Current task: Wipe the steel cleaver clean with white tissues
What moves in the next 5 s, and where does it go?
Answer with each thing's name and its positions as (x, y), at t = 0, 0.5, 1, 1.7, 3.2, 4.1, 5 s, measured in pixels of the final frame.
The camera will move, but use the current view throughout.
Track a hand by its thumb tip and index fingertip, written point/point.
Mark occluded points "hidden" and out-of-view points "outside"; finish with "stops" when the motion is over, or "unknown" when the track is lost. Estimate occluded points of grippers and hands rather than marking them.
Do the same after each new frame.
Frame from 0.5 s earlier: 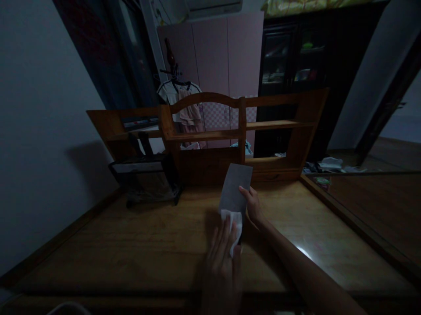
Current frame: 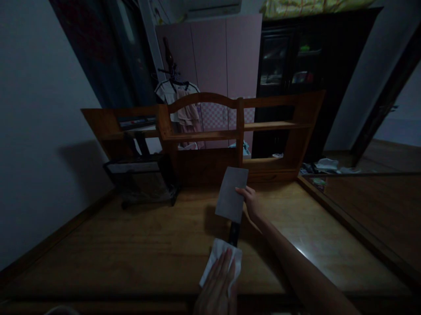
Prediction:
white tissue: (222, 260) (214, 233) (227, 247) (235, 232) (224, 232) (235, 222) (239, 220)
left hand: (230, 284)/(239, 264) (215, 263)/(216, 239) (228, 267)/(232, 246) (246, 253)/(251, 232) (220, 214)/(225, 209) (244, 239)/(250, 225) (237, 228)/(245, 218)

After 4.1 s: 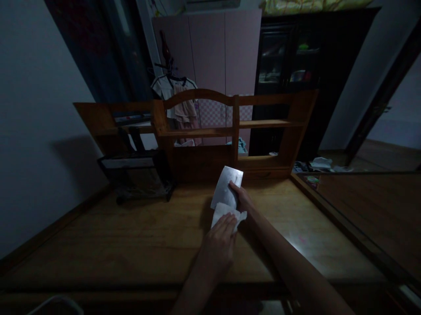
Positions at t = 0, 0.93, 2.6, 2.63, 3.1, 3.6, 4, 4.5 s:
steel cleaver with black handle: (226, 197) (226, 196) (255, 206) (256, 206) (255, 204) (254, 207) stops
white tissue: (227, 216) (231, 214) (239, 215) (240, 216) (243, 228) (226, 219) (239, 224) (235, 218)
left hand: (235, 232)/(242, 218) (228, 221)/(237, 212) (243, 229)/(242, 213) (243, 229)/(242, 213) (248, 240)/(251, 228) (229, 225)/(231, 211) (240, 234)/(243, 220) (228, 221)/(227, 206)
right hand: (229, 182)/(227, 185) (230, 181)/(228, 184) (240, 186)/(245, 195) (240, 186)/(245, 195) (241, 186)/(246, 194) (241, 185)/(245, 193) stops

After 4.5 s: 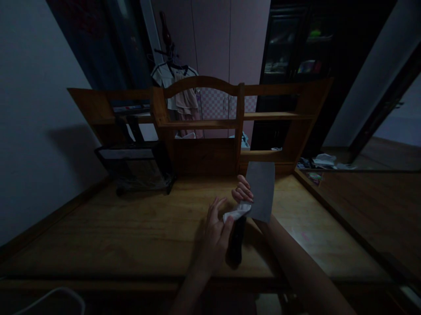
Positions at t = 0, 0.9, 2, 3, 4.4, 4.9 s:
steel cleaver with black handle: (258, 203) (255, 202) (254, 203) (254, 203) (228, 200) (221, 188)
white tissue: (237, 213) (212, 214) (222, 228) (235, 237) (163, 225) (182, 242)
left hand: (230, 215)/(229, 200) (203, 205)/(208, 202) (219, 219)/(228, 219) (242, 260)/(245, 240) (161, 224)/(161, 224) (155, 238)/(162, 215)
right hand: (243, 177)/(248, 188) (243, 178)/(249, 187) (244, 178)/(249, 188) (243, 178)/(248, 188) (234, 177)/(233, 185) (234, 170)/(233, 174)

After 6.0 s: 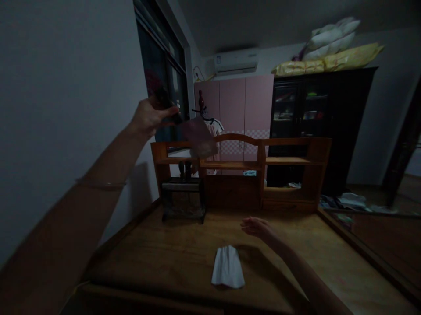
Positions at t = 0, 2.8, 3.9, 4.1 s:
steel cleaver with long riveted black handle: hidden hidden (186, 174) (186, 163)
left hand: (181, 111)/(173, 105) (188, 174)/(189, 164) (193, 161)/(189, 160) (192, 142)/(183, 137)

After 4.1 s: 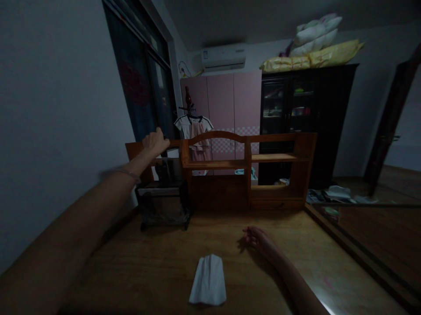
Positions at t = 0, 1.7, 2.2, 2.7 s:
steel cleaver with long riveted black handle: (163, 164) hidden (238, 272) (245, 244)
right hand: (250, 227)/(245, 231) outside (243, 248)/(247, 262) (246, 226)/(245, 226)

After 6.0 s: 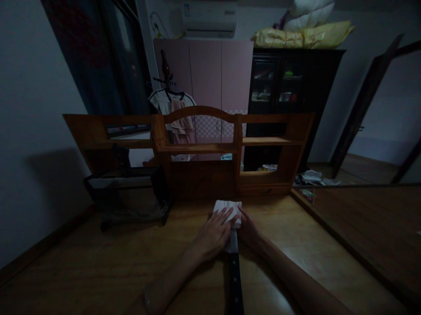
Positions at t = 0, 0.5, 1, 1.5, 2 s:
white tissue: (228, 213) (226, 214) (218, 211) (227, 222) (225, 220)
left hand: (231, 228)/(239, 215) (231, 228)/(239, 216) (220, 217)/(228, 210) (233, 233)/(242, 227) (229, 230)/(240, 227)

